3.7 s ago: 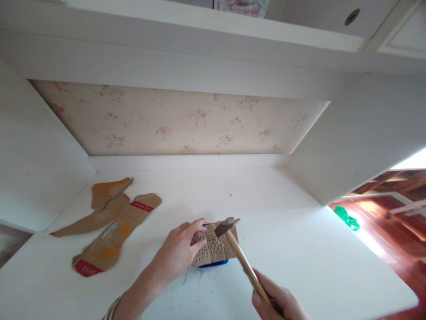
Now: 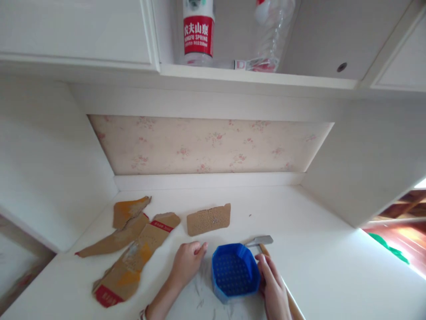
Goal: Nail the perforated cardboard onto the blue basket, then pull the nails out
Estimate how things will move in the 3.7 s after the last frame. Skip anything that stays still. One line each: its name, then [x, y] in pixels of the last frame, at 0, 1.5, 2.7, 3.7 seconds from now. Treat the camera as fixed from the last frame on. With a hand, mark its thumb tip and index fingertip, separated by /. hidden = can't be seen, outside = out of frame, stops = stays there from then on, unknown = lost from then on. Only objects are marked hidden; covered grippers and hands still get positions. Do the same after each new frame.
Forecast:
perforated cardboard piece: [208, 220] [208, 220] [212, 205] [207, 213]
blue plastic basket: [235, 271] [223, 263] stops
left hand: [206, 242]/[194, 258] [207, 238]/[196, 252] [211, 227]/[206, 236] [204, 217]/[205, 214]
right hand: [257, 256]/[252, 255] [236, 225]/[235, 236] [227, 216]/[223, 220] [221, 225]/[221, 229]

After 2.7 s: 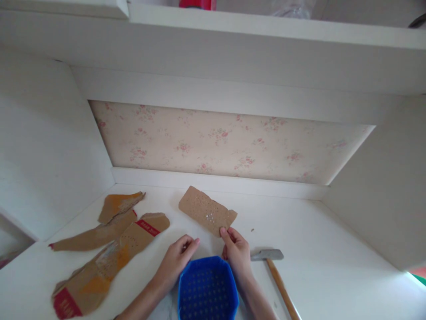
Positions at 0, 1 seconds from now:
perforated cardboard piece: [207, 212] [200, 220]
left hand: [200, 238]/[194, 249] [196, 224]/[198, 221]
right hand: [222, 227]/[218, 232] [214, 238]/[213, 242]

